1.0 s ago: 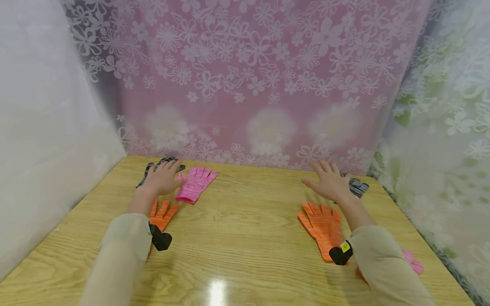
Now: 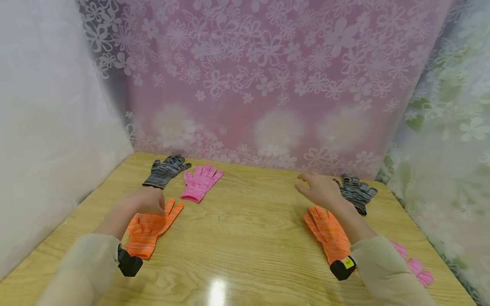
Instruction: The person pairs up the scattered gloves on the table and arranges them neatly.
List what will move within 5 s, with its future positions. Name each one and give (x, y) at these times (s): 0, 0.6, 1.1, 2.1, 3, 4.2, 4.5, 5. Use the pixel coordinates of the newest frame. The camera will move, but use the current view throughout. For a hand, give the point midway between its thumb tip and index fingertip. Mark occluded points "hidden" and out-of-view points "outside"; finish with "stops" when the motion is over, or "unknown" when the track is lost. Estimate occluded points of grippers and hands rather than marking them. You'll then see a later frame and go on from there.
orange knit glove: (149, 228) (147, 232) (155, 218) (170, 192) (170, 199) (163, 219) (165, 228) (167, 234)
orange knit glove: (330, 235) (330, 235) (330, 235) (330, 235) (329, 237) (315, 218) (303, 214) (295, 213)
left hand: (171, 216) (159, 222) unknown
right hand: (301, 182) (297, 188) (308, 197) (332, 233) (330, 235) (315, 206) (306, 201) (299, 200)

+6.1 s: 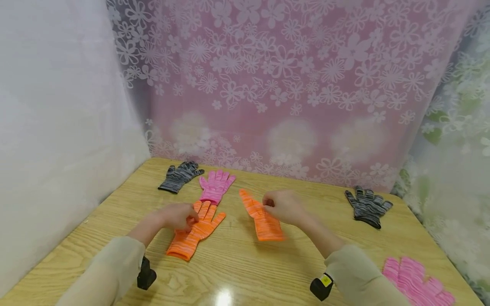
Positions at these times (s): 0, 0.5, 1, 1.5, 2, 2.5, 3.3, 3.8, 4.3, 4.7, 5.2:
orange knit glove: (195, 231) (193, 230) (190, 232) (188, 232) (180, 236) (183, 236) (186, 233) (186, 233) hidden hidden hidden
orange knit glove: (264, 220) (229, 217) (212, 223) (208, 223) (190, 227) (185, 231) (185, 229) (186, 228) (189, 228) (190, 229) (191, 232)
left hand: (201, 225) (206, 203) (200, 216) (185, 225) (184, 222) (179, 218) (180, 217) (188, 219) (188, 226) (186, 227) (199, 225)
right hand: (268, 209) (237, 205) (222, 212) (217, 212) (202, 215) (199, 220) (193, 236) (196, 241) (205, 234) (209, 231) (211, 230)

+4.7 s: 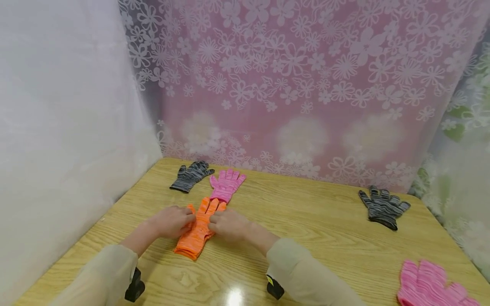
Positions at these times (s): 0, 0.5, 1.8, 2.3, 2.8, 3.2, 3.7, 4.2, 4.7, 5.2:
left hand: (197, 226) (210, 224) (212, 241) (217, 234) stops
right hand: (219, 231) (222, 230) (233, 225) (237, 215) (236, 212) (235, 213) (235, 214) (235, 213) (235, 213) (231, 208)

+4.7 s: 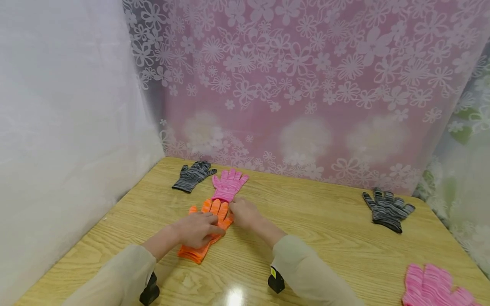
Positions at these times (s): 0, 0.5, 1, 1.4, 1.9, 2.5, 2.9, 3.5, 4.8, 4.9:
right hand: (237, 214) (234, 209) (229, 206) (232, 206) (232, 205) (232, 206) (228, 209) (231, 210) (232, 206) (232, 206)

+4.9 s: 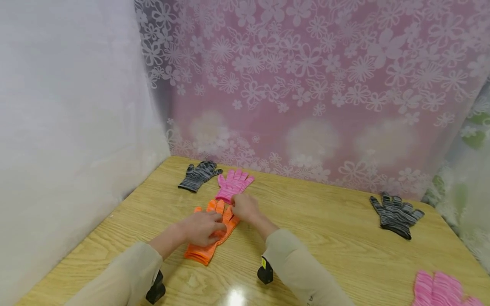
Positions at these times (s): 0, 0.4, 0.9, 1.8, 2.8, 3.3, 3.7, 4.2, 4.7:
left hand: (228, 236) (228, 236) (228, 235) (215, 211) stops
right hand: (237, 207) (236, 206) (235, 216) (229, 225) stops

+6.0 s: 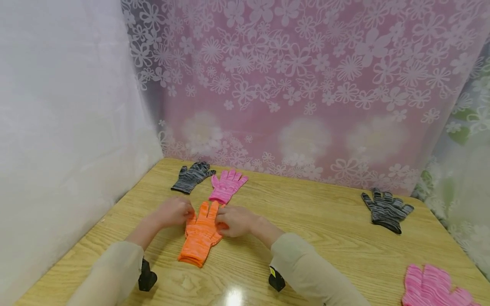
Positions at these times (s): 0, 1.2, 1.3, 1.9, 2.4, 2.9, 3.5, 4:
left hand: (198, 216) (199, 211) (199, 212) (200, 216) (198, 218) (200, 214) (198, 225) (209, 224)

